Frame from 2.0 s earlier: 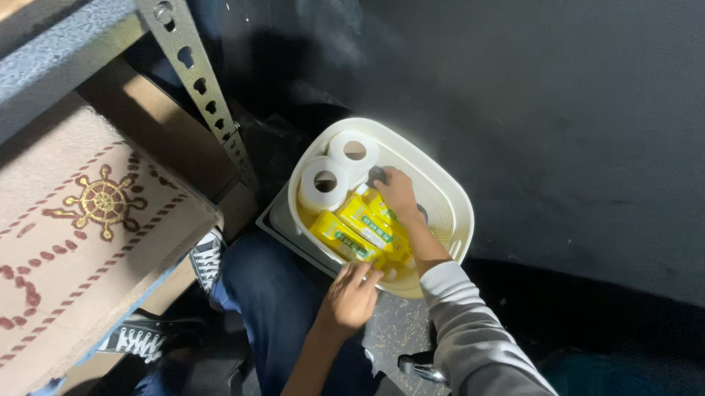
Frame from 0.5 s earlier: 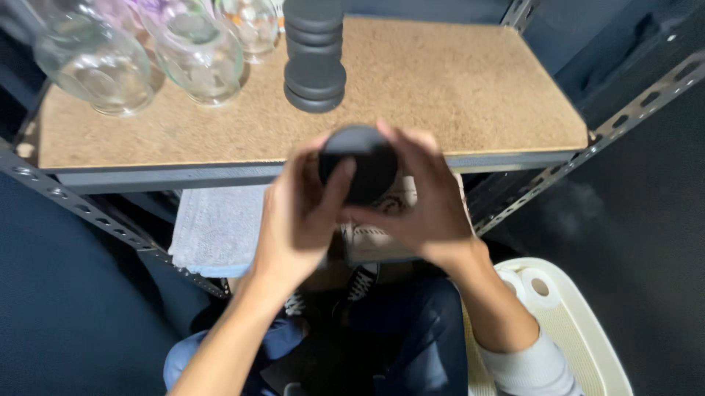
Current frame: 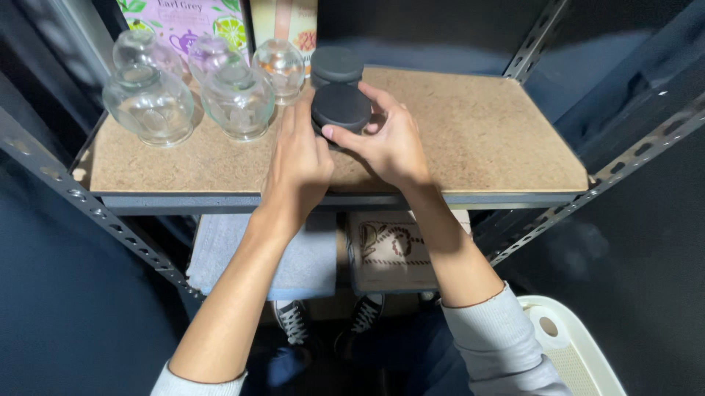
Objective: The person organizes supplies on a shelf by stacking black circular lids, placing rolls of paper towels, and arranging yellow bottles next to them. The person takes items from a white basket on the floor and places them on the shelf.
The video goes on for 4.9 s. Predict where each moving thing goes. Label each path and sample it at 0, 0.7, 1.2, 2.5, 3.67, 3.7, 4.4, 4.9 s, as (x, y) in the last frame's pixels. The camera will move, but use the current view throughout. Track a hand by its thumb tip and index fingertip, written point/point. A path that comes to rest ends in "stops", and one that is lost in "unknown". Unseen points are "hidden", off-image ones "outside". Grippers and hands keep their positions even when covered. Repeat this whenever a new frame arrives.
black round lid: hidden hidden outside outside outside outside (558, 382) (418, 289)
left hand: (316, 132)/(314, 85) (309, 151)/(309, 90) (308, 144)/(307, 97) (474, 306)/(487, 286) outside outside outside/(508, 383) (406, 298)/(402, 284)
right hand: (320, 138)/(357, 89) (329, 144)/(354, 86) (319, 140)/(348, 80) (480, 284)/(477, 269) outside outside outside/(574, 381) (402, 339)/(424, 269)

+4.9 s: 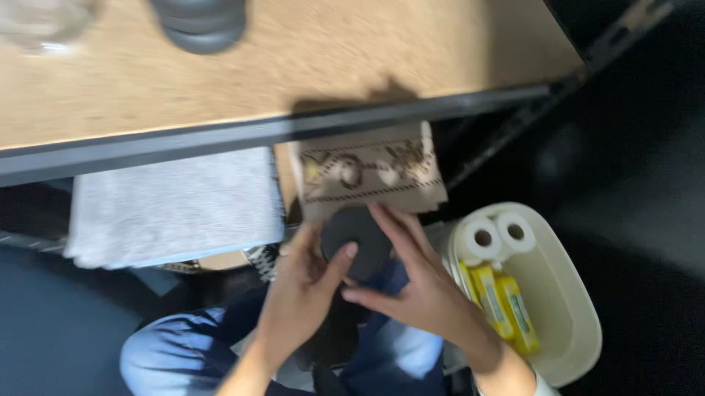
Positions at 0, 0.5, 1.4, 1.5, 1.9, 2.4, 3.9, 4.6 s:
black round lid: (356, 242) outside outside outside outside outside outside outside
left hand: (352, 245)/(347, 229) outside (171, 11)/outside (169, 10)/outside (164, 20)/outside (162, 28)/outside (178, 74)/outside (500, 301)/(518, 287)
right hand: (352, 291)/(373, 206) outside (177, 11)/outside (177, 4)/outside outside outside (230, 123)/(287, 3) (494, 268)/(504, 263)

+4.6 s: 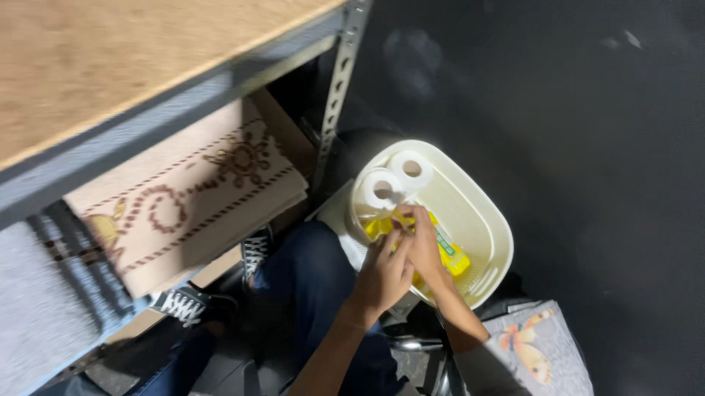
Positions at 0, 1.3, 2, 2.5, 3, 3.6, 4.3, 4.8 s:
white paper roll: (411, 171) (248, 274) outside outside outside outside outside outside
left hand: (404, 255)/(414, 236) (199, 356)/(141, 275) outside outside outside outside outside (60, 209)/outside
right hand: (393, 220)/(400, 210) (234, 345)/(284, 266) outside outside outside outside outside (241, 180)/(199, 111)

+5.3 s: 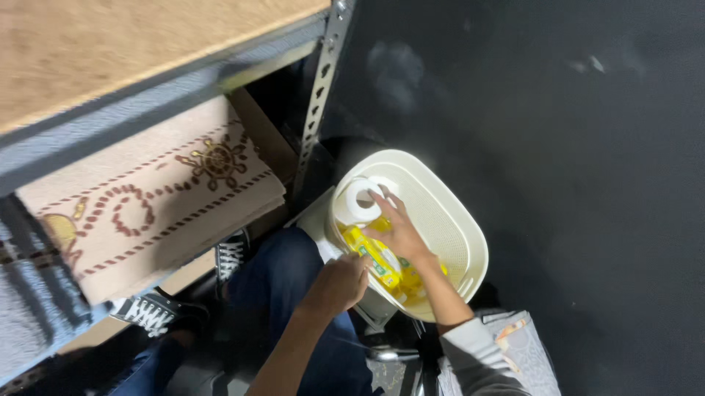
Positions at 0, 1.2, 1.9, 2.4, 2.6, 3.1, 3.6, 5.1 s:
white paper roll: (365, 200) (252, 338) outside hidden hidden hidden hidden hidden
left hand: (367, 269)/(365, 265) (240, 387)/(228, 325) unknown
right hand: (359, 232)/(370, 189) (289, 364)/(282, 354) (28, 374)/(5, 75) unknown

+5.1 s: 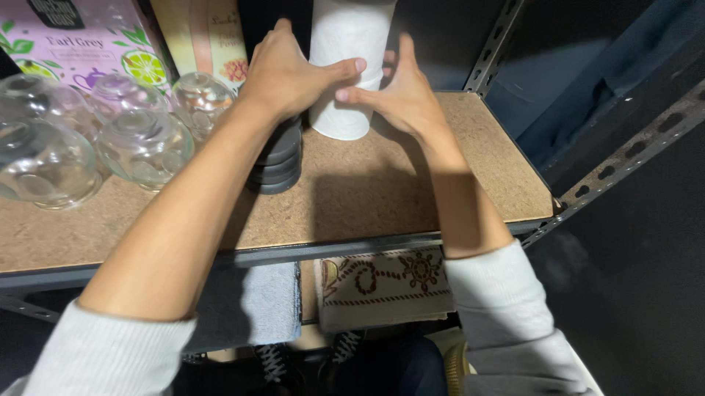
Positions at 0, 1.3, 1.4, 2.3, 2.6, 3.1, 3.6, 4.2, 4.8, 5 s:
white paper roll: hidden (517, 354) (515, 354) (434, 393) outside outside outside outside outside outside
left hand: (365, 66)/(284, 24) outside outside outside/(432, 381) outside outside outside outside outside outside
right hand: (334, 95)/(406, 34) (509, 366)/(516, 357) (509, 366)/(516, 359) outside/(442, 387) outside/(471, 361) outside/(446, 381) (479, 390)/(490, 370) outside outside outside

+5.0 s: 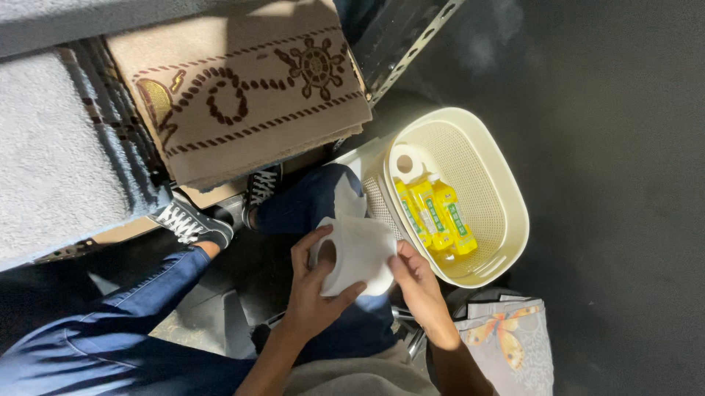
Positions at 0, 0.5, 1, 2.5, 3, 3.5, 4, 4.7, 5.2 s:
white paper roll: (356, 256) (371, 241) (368, 241) (363, 245) (358, 253) (360, 228) (362, 230) (379, 284) (391, 233)
left hand: (362, 284)/(341, 253) (366, 290)/(350, 261) (366, 277)/(350, 260) (354, 270)/(332, 229) (346, 261)/(324, 221) (338, 255)/(320, 208) (344, 231)/(318, 192) (318, 256)/(330, 204) (339, 259)/(354, 266)
right hand: (389, 257)/(376, 256) (394, 251)/(402, 216) (372, 265)/(414, 203) (379, 253)/(406, 209) (394, 244)/(401, 213) (389, 250)/(411, 210) (382, 231)/(387, 193) (440, 276)/(434, 220) (457, 242)/(443, 199)

